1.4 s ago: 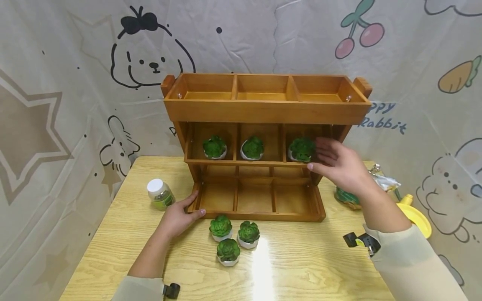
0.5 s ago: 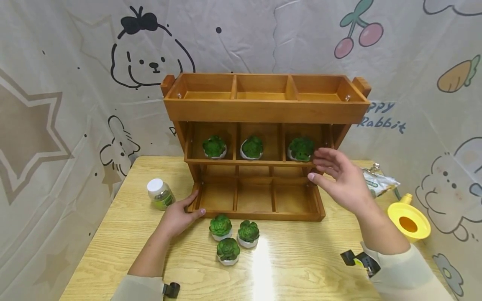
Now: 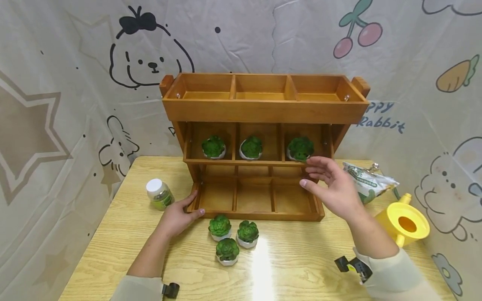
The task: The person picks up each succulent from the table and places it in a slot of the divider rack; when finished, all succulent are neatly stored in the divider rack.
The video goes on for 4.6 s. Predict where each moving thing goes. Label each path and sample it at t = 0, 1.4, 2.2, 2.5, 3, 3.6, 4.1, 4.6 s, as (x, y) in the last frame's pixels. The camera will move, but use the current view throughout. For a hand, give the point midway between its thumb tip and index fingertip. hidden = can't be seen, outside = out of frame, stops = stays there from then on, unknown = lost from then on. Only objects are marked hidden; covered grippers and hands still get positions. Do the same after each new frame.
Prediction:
right hand: (304, 170) (275, 194) (260, 214) (256, 220) (249, 228) stops

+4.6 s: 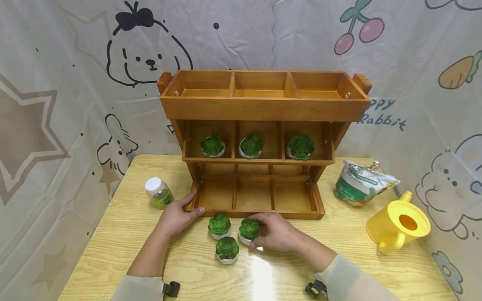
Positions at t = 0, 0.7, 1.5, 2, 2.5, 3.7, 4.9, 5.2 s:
small succulent in white pot: (249, 232) (260, 225) (271, 216) (275, 211) (281, 205) (292, 195) stops
right hand: (248, 230) (258, 224) (269, 215) (273, 210) (278, 204) (290, 193) stops

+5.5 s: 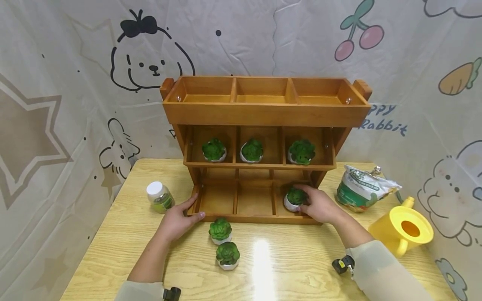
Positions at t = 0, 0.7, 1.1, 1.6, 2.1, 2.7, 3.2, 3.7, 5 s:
right hand: (295, 195) (293, 192) (292, 190) (286, 192) (278, 197) (266, 205) (257, 215) (250, 224) (233, 250)

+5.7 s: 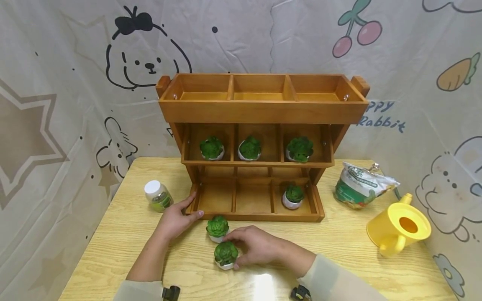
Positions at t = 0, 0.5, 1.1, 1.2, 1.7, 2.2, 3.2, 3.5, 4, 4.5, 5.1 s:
small succulent in white pot: (226, 255) (227, 256) (238, 249) (241, 246) (248, 235) (251, 230) (252, 216) (252, 211) (252, 201) stops
right hand: (227, 250) (229, 252) (239, 246) (241, 243) (248, 234) (250, 229) (252, 215) (251, 210) (253, 201) (253, 197) (253, 195)

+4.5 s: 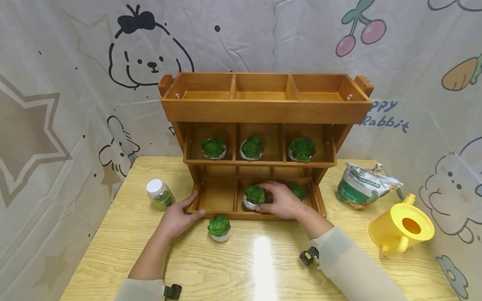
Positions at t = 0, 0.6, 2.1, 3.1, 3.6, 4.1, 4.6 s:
right hand: (254, 196) (255, 194) (258, 190) (255, 188) (247, 196) (240, 203) (232, 211)

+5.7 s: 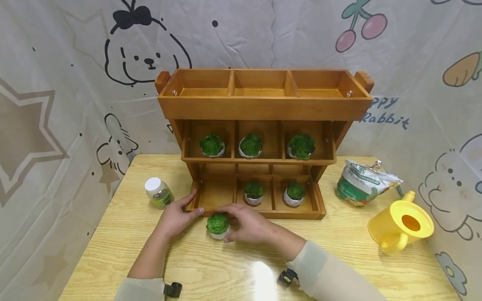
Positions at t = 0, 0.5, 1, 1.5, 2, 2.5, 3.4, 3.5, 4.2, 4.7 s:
small succulent in white pot: (218, 226) (215, 228) (214, 229) (214, 230) (214, 231) (213, 227) (213, 211) (214, 209) (214, 201) (212, 196)
right hand: (220, 222) (215, 223) (214, 226) (215, 228) (214, 229) (214, 224) (213, 209) (214, 208) (213, 199) (214, 194)

